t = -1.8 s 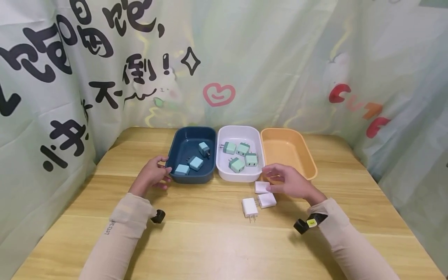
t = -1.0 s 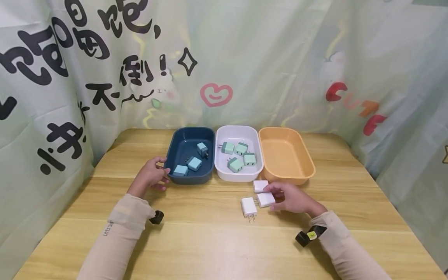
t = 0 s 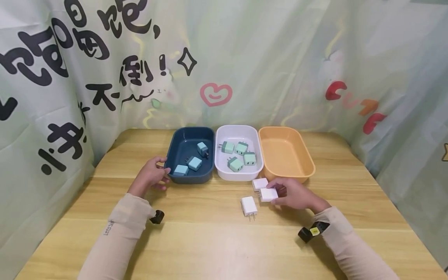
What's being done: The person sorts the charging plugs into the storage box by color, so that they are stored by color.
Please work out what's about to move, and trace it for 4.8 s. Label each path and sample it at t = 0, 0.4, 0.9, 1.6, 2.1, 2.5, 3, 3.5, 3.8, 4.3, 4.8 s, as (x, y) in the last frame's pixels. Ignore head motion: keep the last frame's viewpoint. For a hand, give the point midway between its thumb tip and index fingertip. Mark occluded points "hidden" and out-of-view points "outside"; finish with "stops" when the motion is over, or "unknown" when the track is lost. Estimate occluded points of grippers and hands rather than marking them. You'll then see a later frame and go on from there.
white charging plug: (268, 194) (270, 189) (272, 181) (274, 165) (275, 155) (276, 150) (277, 147) (279, 147) (279, 147) (276, 159) (276, 159)
right hand: (274, 198) (274, 192) (276, 184) (278, 167) (280, 159) (280, 153) (282, 150) (284, 149) (284, 150) (287, 151) (284, 159)

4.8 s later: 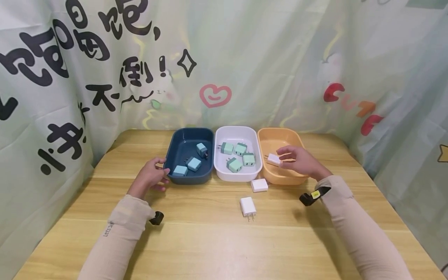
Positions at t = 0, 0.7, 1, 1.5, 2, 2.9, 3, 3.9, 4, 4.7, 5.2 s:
white charging plug: (248, 206) (248, 206) (248, 206) (247, 206) (248, 204) (254, 186) (256, 184) (273, 158) (275, 157) (279, 150) (280, 147)
right hand: (283, 160) (269, 184) (261, 195) (252, 207) (252, 206) (259, 189) (260, 186) (277, 161) (278, 159) (283, 152) (284, 148)

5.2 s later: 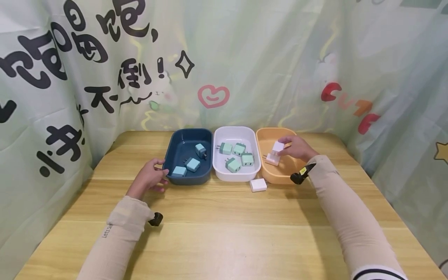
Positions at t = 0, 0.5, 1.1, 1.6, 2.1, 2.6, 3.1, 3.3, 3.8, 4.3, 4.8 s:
right hand: (282, 148) (283, 148) (287, 146) (283, 154) (278, 162) (270, 175) (260, 189) (259, 190) (258, 196) (260, 195) (261, 190)

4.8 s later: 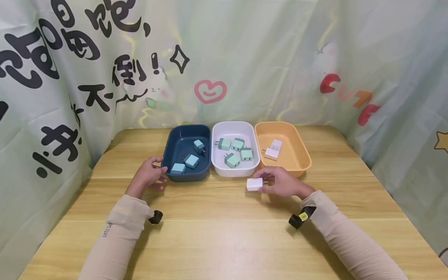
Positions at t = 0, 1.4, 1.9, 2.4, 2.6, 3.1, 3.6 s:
white charging plug: (254, 184) (267, 157) (267, 148) (268, 140) (267, 138) (268, 137) (263, 139)
right hand: (260, 185) (274, 158) (274, 149) (274, 140) (275, 139) (274, 138) (275, 135)

